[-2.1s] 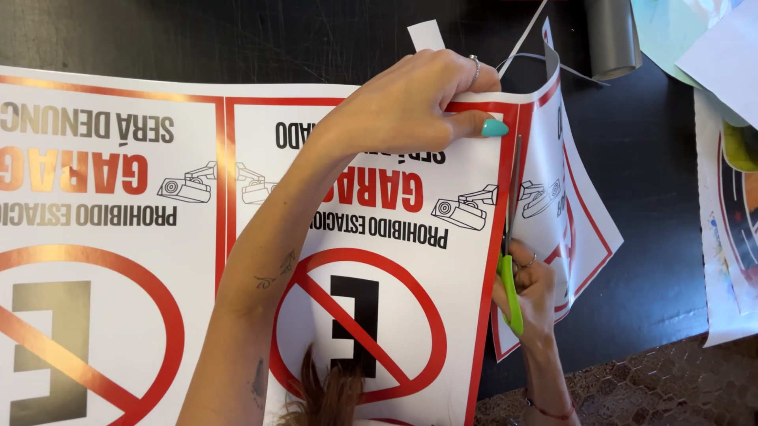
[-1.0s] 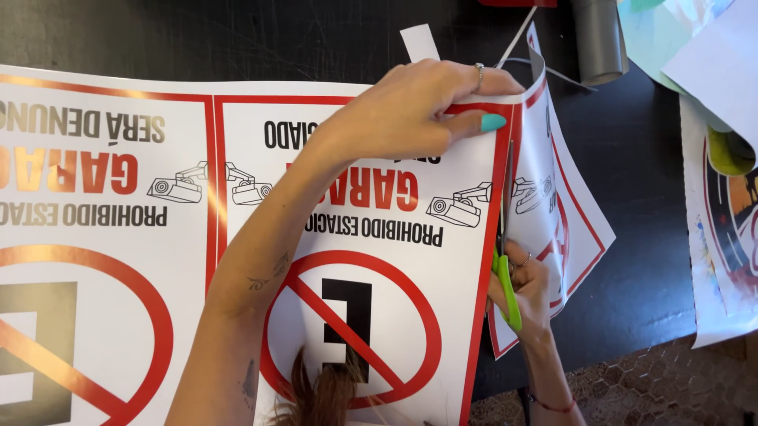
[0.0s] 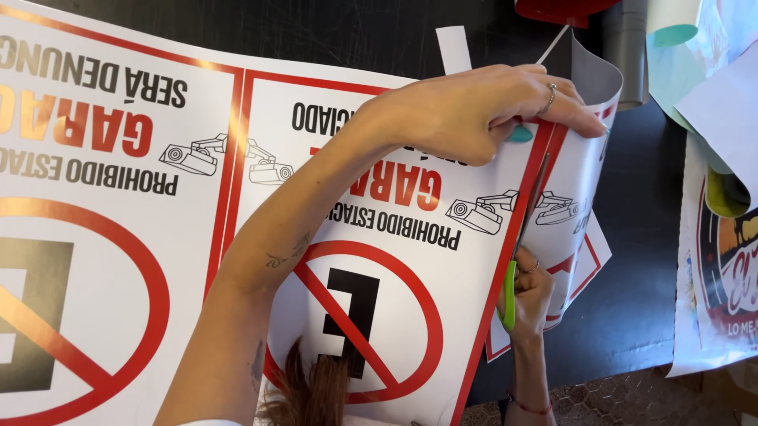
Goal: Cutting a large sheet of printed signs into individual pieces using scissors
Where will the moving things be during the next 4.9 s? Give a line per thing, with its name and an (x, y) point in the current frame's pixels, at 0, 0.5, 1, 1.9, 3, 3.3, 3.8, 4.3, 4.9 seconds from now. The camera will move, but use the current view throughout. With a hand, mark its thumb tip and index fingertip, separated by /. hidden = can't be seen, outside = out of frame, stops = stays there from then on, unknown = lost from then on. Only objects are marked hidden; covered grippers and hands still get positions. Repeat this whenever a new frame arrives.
green-handled scissors: (518, 246) (521, 243) (521, 240) (526, 230) (527, 227) (527, 224) (525, 223) (525, 220) (506, 365)
large sheet of no-parking signs: (223, 237) (216, 238) (216, 238) (217, 237) (211, 244) (210, 243) (208, 241) (209, 239) (208, 249)
left hand: (481, 129)/(602, 129) (479, 129)/(604, 130) (476, 124)/(603, 132) (480, 124)/(602, 130) (497, 125)/(605, 127) (490, 126)/(598, 122) (493, 123)/(597, 119) (493, 125)/(597, 122) (488, 105)/(556, 84)
right hand: (483, 268)/(495, 242) (483, 268)/(497, 240) (484, 266)/(496, 240) (487, 256)/(500, 233) (487, 248)/(504, 229) (488, 248)/(501, 228) (483, 247)/(504, 222) (493, 241)/(502, 227) (488, 347)/(500, 329)

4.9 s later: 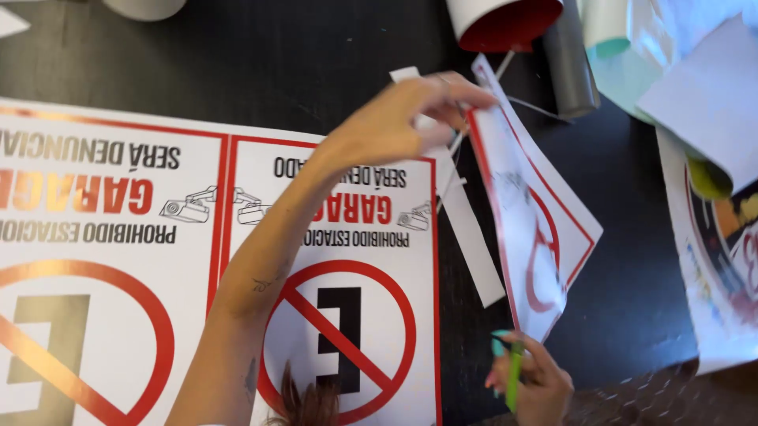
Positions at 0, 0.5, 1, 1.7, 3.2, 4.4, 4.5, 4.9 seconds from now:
green-handled scissors: (514, 369) outside outside (592, 356) (436, 410) (424, 403) stops
single no-parking sign: (533, 213) (457, 197) (476, 218) (484, 300) (152, 204) (113, 207) (115, 202) (116, 198)
left hand: (439, 131)/(494, 106) (345, 122)/(334, 107) (356, 209)/(341, 200) (331, 227)/(349, 252) outside outside outside outside
right hand: (494, 353)/(503, 334) outside outside/(524, 420) (554, 363)/(620, 351) outside/(400, 376) outside/(391, 395) outside/(389, 389) outside/(390, 389)

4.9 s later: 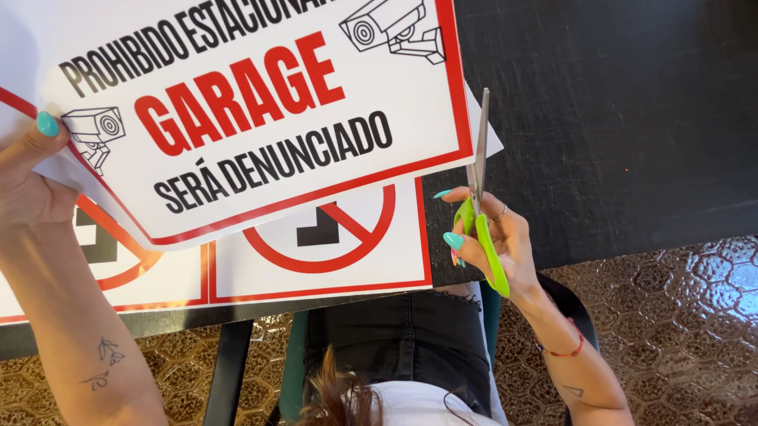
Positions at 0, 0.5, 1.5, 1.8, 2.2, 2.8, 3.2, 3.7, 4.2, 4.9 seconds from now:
green-handled scissors: (476, 201) (476, 199) (479, 199) (479, 197) (479, 196) (479, 197) (479, 195) (476, 197) (479, 198) (492, 196)
single no-parking sign: (235, 80) (235, 80) (237, 83) (242, 80) (242, 82) (242, 80) (241, 79) (242, 77) (248, 79) (270, 92)
left hand: (57, 115)/(76, 75) (61, 117)/(75, 68) (56, 118)/(78, 85) (52, 115)/(69, 72) (50, 111)/(64, 74) (49, 111)/(69, 73) (45, 110)/(65, 72) (43, 109)/(52, 72) (48, 119)/(70, 73) (78, 131)/(104, 102)
right hand: (451, 237)/(446, 200) (451, 234)/(446, 200) (452, 231)/(449, 208) (452, 230)/(450, 209) (452, 229)/(450, 211) (455, 230)/(451, 213) (452, 226)/(450, 213) (448, 226)/(449, 217) (450, 227)/(449, 214) (452, 226)/(454, 211)

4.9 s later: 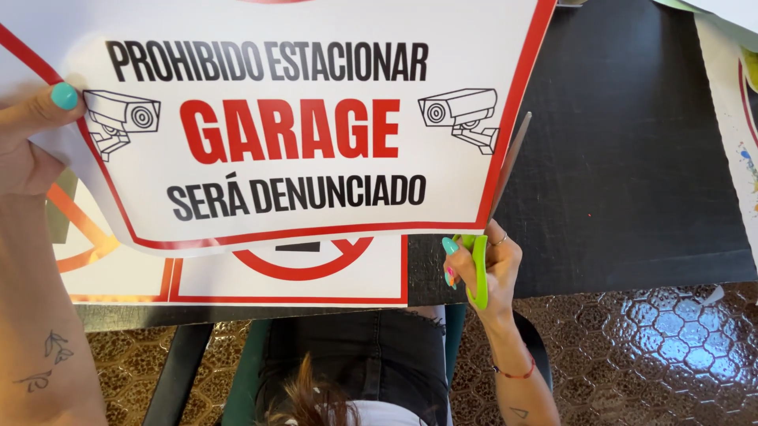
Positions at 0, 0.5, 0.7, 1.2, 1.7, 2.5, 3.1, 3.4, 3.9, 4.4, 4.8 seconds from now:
green-handled scissors: (489, 220) (490, 219) (491, 218) (490, 218) (490, 219) (505, 220) (499, 208) (505, 207) (496, 208) stops
single no-parking sign: (284, 90) (284, 87) (284, 86) (282, 87) (284, 87) (294, 92) (302, 103) (305, 103) (304, 108) stops
left hand: (77, 94)/(108, 70) (70, 86)/(103, 59) (70, 84)/(97, 61) (71, 87)/(99, 59) (73, 86)/(97, 55) (105, 104)/(112, 51) (127, 126)/(110, 55) (130, 126)/(119, 57) (132, 130)/(125, 83) (128, 131)/(125, 80) (128, 130)/(115, 71)
right hand: (449, 244)/(451, 230) (451, 245)/(450, 233) (450, 245)/(450, 231) (451, 247)/(451, 222) (451, 245)/(449, 226) (455, 261)/(461, 259) (481, 261)/(460, 227) (475, 255)/(462, 214) (465, 247)/(466, 204) (462, 244)/(464, 209) (457, 245)/(459, 212)

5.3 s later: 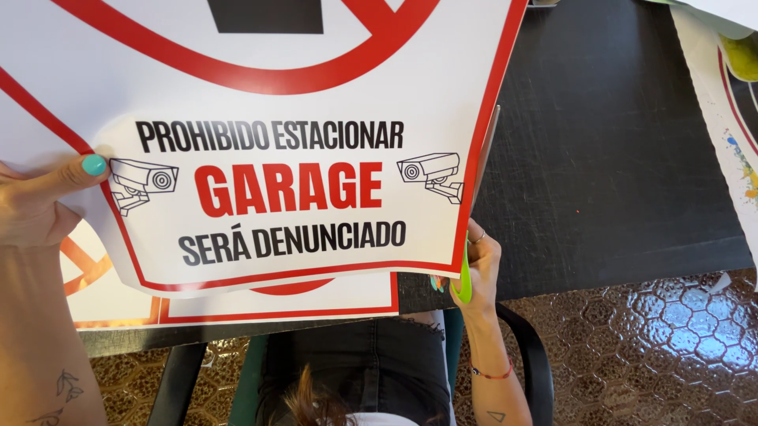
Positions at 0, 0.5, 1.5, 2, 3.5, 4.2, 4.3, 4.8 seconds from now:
green-handled scissors: (473, 209) (471, 207) (471, 207) (493, 183) (487, 177) (480, 186) (482, 185) (499, 165)
single no-parking sign: (276, 122) (274, 119) (277, 119) (292, 122) (284, 124) (283, 126) (284, 124) (299, 131)
left hand: (102, 157)/(92, 101) (98, 155)/(77, 89) (103, 156)/(89, 100) (122, 170)/(112, 111) (109, 171)/(103, 116) (110, 175)/(100, 133) (113, 172)/(108, 147) (130, 181)/(128, 137)
right hand: (435, 245)/(440, 215) (427, 246)/(434, 217) (429, 247)/(435, 216) (438, 244)/(443, 214) (435, 235)/(441, 211) (430, 231)/(435, 213) (430, 231)/(437, 212) (450, 214)/(456, 188)

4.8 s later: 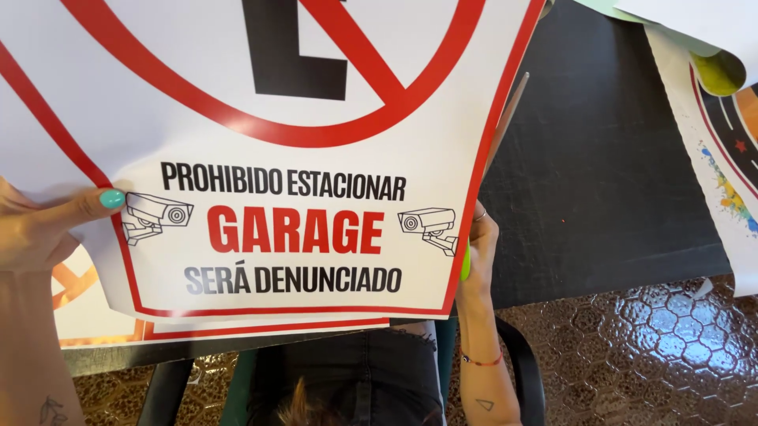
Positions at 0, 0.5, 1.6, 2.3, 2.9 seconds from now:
green-handled scissors: (486, 175) (483, 176) (485, 178) (505, 159) (507, 157)
left hand: (119, 191)/(118, 148) (116, 193)/(115, 152) (112, 192)/(105, 145) (118, 204)/(126, 184) (120, 204)/(126, 170)
right hand: (439, 223)/(444, 197) (435, 229)/(438, 203) (432, 226)/(440, 208) (449, 210)/(454, 194) (446, 213)/(451, 194)

